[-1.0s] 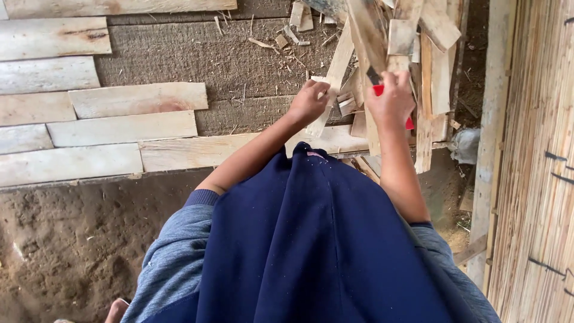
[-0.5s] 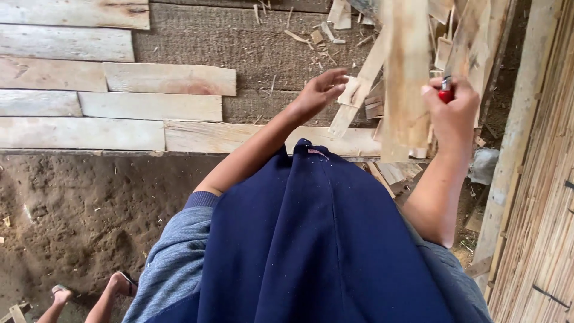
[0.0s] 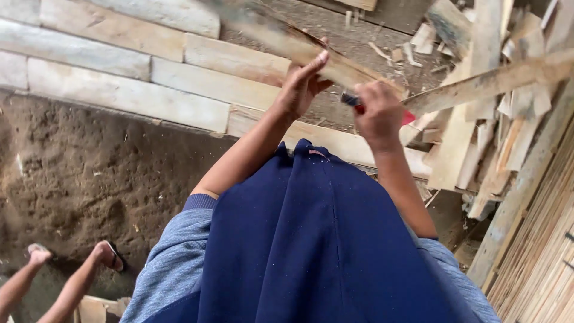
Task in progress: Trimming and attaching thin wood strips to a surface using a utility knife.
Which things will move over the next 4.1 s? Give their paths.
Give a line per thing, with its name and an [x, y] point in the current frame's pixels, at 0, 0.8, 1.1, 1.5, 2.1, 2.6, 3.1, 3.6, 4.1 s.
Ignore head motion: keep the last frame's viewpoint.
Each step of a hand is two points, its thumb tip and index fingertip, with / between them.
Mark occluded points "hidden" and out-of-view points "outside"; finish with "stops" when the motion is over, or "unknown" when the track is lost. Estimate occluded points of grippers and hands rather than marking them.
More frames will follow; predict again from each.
red utility knife: [377, 108] [314, 82] [297, 77] [287, 75] [303, 59] [301, 82] [332, 79] [348, 74] [239, 66]
wide dark-stained wood strip: [291, 45] [220, 71] [216, 70] [212, 72] [180, 65] [179, 70] [191, 66] [209, 62] [212, 42]
left hand: [324, 60]/[332, 62] [184, 60]/[197, 62] [187, 59]/[198, 63] [182, 64]/[194, 68] [127, 81]/[144, 68] [118, 83]/[142, 66] [122, 82]/[144, 70] [138, 79]/[158, 72] [141, 68]/[159, 62]
right hand: [354, 97]/[357, 86] [308, 97]/[309, 92] [285, 92]/[290, 79] [281, 93]/[285, 85] [273, 52]/[285, 30] [279, 61]/[289, 55] [317, 57]/[319, 51] [329, 51]/[337, 44] [215, 69]/[184, 19]

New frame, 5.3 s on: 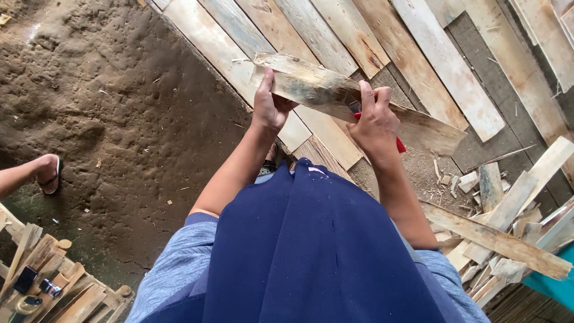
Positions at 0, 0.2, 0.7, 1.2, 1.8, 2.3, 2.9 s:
red utility knife: [375, 126] [377, 128] [379, 130] [357, 128] [314, 135] [326, 131] [329, 119]
wide dark-stained wood strip: [354, 100] [357, 106] [354, 102] [332, 104] [281, 105] [288, 104] [288, 108]
left hand: [267, 66]/[285, 68] [270, 65]/[289, 69] [271, 64]/[289, 68] [257, 73]/[261, 68] [281, 103]/[264, 81] [276, 106]/[257, 81] [278, 115]/[262, 90]
right hand: [353, 124]/[362, 80] [349, 126]/[364, 81] [344, 126]/[367, 81] [318, 119]/[350, 81] [284, 131]/[306, 100] [314, 135]/[327, 120] [320, 125]/[320, 124]

